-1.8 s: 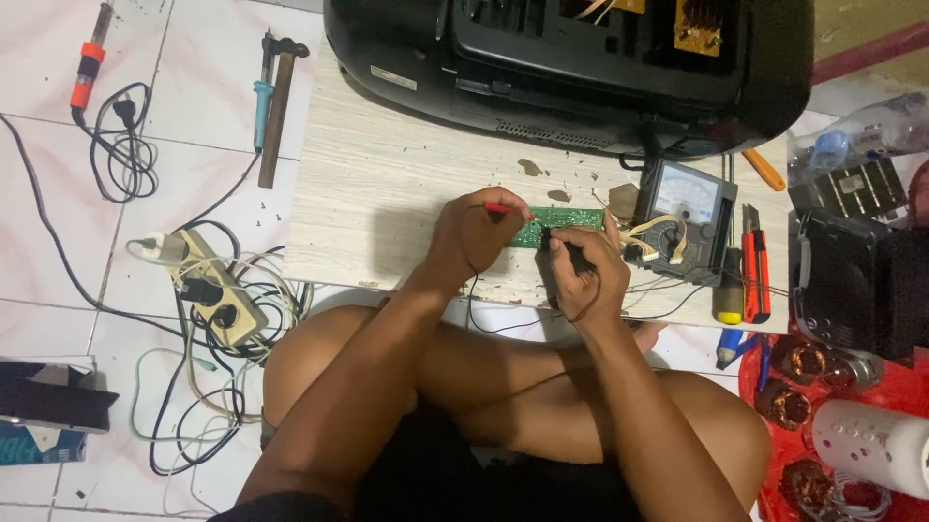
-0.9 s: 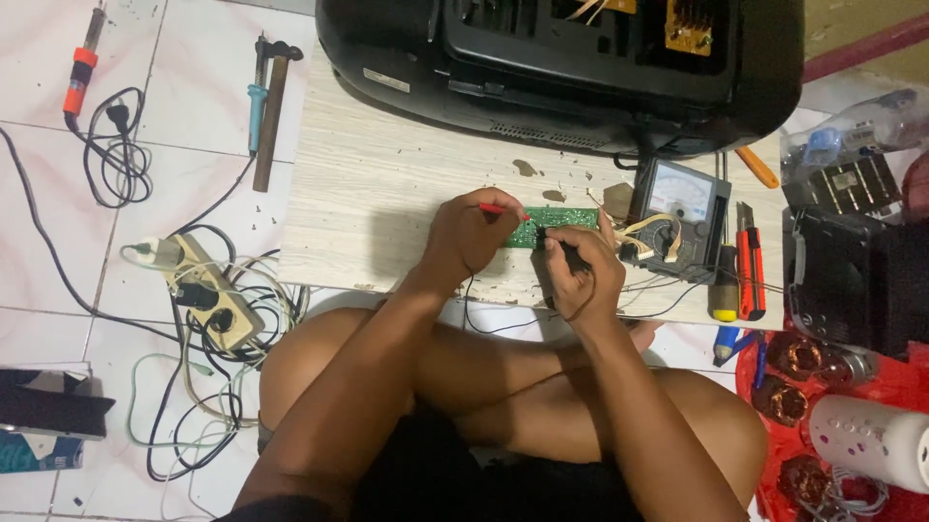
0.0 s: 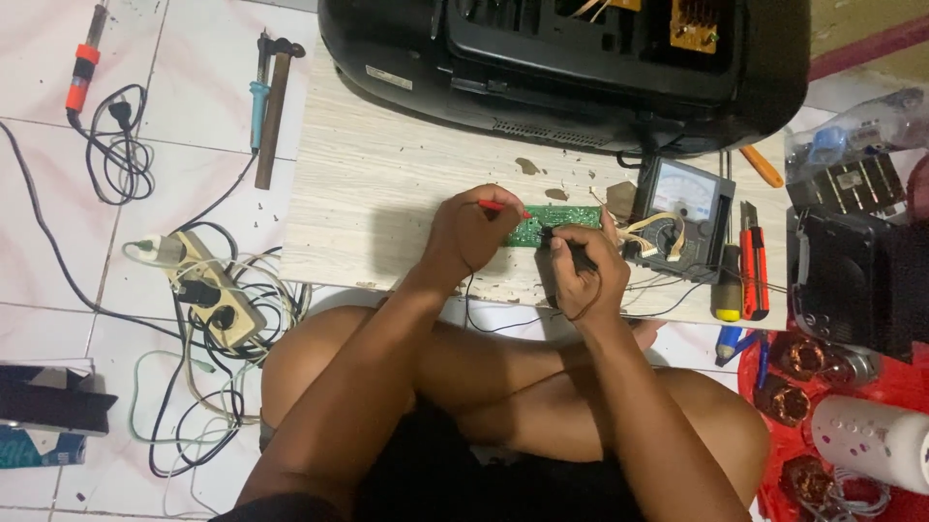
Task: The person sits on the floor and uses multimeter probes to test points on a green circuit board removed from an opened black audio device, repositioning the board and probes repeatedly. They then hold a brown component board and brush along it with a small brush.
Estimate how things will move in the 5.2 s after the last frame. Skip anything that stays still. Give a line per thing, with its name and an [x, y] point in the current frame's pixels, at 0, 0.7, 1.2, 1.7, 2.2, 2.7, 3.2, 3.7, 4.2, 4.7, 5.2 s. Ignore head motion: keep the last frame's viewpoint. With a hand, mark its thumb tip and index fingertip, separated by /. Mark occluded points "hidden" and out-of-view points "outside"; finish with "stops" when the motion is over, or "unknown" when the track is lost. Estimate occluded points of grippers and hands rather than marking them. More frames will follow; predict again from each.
black multimeter probe: [578, 254] [576, 255] [576, 254] [577, 254] [597, 252] [594, 252] [584, 256] stops
right hand: [558, 235]/[558, 235] [558, 236]/[557, 235] [555, 236]/[555, 234] [558, 235]/[555, 234] [576, 232]/[575, 228] [571, 232]/[574, 233] [561, 238]/[563, 241] stops

